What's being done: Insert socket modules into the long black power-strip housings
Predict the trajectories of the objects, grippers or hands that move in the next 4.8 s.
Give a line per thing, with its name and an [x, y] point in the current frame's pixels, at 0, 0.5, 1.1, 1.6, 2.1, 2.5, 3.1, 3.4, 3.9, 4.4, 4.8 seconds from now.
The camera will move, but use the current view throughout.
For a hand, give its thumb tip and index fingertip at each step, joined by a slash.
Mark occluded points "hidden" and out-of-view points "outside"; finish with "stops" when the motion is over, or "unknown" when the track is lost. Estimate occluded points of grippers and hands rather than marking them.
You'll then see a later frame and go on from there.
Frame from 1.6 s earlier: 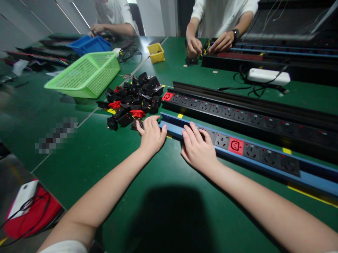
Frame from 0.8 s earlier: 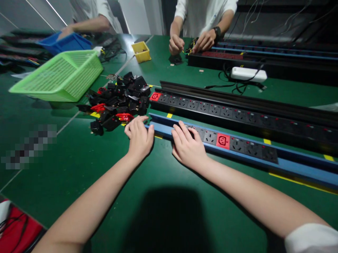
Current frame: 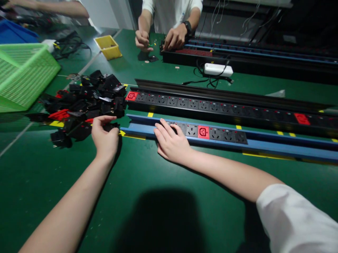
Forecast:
black socket module: [110, 127] [117, 122] [114, 119] [117, 119] [114, 120] [115, 118] [121, 121] [121, 119] [123, 121] [123, 121] [125, 121]
left hand: [116, 128]/[113, 119] [124, 125]/[116, 115] [104, 115]/[112, 114] [116, 121]/[107, 116] [122, 118]/[115, 113] [123, 121]/[114, 112] [116, 118]/[116, 113] [117, 118]/[115, 113] [119, 118]/[114, 113] [119, 118]/[115, 114] [123, 120]/[119, 115]

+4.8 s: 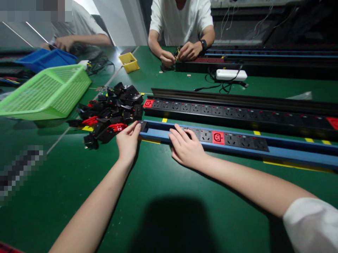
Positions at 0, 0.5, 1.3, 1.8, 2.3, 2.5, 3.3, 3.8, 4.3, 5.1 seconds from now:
black socket module: [143, 126] [144, 127] [170, 130] [172, 131] [167, 130] [171, 128] stops
left hand: [140, 125]/[137, 121] [143, 126]/[140, 122] [165, 139]/[162, 127] [169, 142]/[168, 126] [162, 137]/[153, 121] [151, 131]/[148, 122] [153, 132]/[152, 126] [137, 126]/[136, 120] [141, 125]/[139, 116] [127, 127]/[125, 121]
right hand: [173, 149]/[169, 135] [174, 142]/[173, 124] [173, 142]/[178, 121] [174, 141]/[177, 121] [175, 143]/[165, 128] stops

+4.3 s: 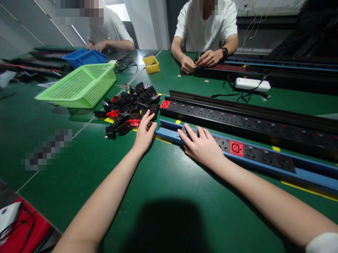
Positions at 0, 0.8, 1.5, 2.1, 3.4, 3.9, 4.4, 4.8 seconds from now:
red socket module: [134, 122] [138, 122] [144, 126] [151, 125] [151, 120] [147, 119] [150, 122] [153, 124]
left hand: [157, 124]/[156, 115] [143, 124]/[142, 118] [150, 126]/[142, 117] [149, 128]/[142, 118] [153, 120]/[147, 114] [149, 119]/[144, 116] [150, 120]/[146, 116] [152, 121]/[153, 117]

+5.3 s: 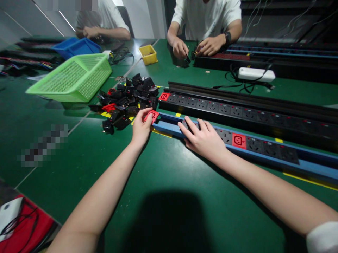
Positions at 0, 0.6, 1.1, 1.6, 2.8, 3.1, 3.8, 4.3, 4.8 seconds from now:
red socket module: [152, 117] [155, 117] [169, 122] [177, 123] [180, 124] [181, 125] [184, 124] stops
row of black and red socket modules: [239, 141] [239, 141] [239, 141] [239, 141] [243, 141] [247, 141] [255, 142] stops
left hand: [152, 114]/[152, 109] [154, 116]/[153, 112] [166, 124]/[166, 119] [174, 135]/[177, 122] [175, 136]/[175, 126] [175, 136]/[177, 124] [118, 114]/[113, 106] [128, 116]/[121, 110] [139, 113]/[131, 101]

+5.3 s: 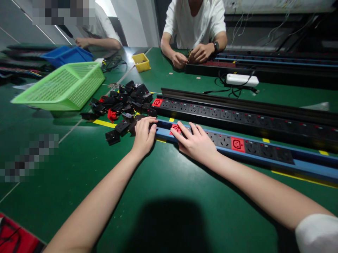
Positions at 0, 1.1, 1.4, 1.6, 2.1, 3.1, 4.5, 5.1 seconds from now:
black socket module: hidden [149, 123] [148, 122] [149, 123] [147, 125] [140, 124] [143, 123] [144, 122]
left hand: [155, 125]/[158, 123] [152, 126]/[148, 114] [152, 126]/[148, 115] [152, 126]/[148, 116] [151, 126]/[150, 119] [139, 120]/[139, 118] [150, 122]/[144, 116] [150, 123]/[146, 114]
right hand: [180, 142]/[172, 130] [182, 142]/[172, 130] [181, 142]/[173, 130] [181, 142]/[174, 130] [181, 142]/[174, 130] [181, 142]/[174, 131] [176, 140]/[176, 122] [176, 140]/[176, 122]

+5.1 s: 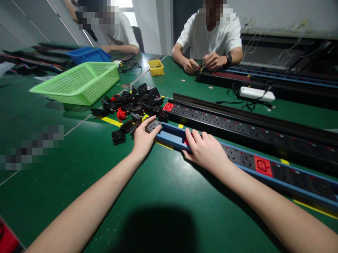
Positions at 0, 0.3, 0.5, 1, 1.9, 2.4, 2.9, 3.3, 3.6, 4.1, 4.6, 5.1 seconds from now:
black socket module: [153, 126] [154, 126] [154, 127] [162, 129] [162, 129] [166, 131] [181, 136] [180, 137] [180, 137] hidden hidden hidden
row of black and red socket modules: [263, 167] [263, 167] [263, 167] [263, 167] [263, 167] [263, 167] [263, 167] [263, 167] [263, 167] [266, 167] [278, 172] [279, 172]
left hand: [160, 127]/[157, 118] [159, 125]/[154, 117] [157, 123]/[155, 117] [160, 125]/[161, 121] [167, 131]/[159, 127] [168, 133]/[164, 128] [174, 141]/[176, 132] [154, 122]/[160, 127] [153, 122]/[159, 127] [152, 123]/[159, 128] [153, 124]/[158, 128] [152, 122]/[157, 125]
right hand: [185, 149]/[187, 129] [185, 149]/[187, 130] [186, 149]/[187, 130] [186, 149]/[187, 130] [185, 149]/[187, 130] [185, 149]/[187, 130] [186, 149]/[179, 126] [186, 149]/[175, 127] [185, 152]/[175, 131] [184, 150]/[175, 137] [184, 148]/[182, 143] [183, 147]/[182, 143]

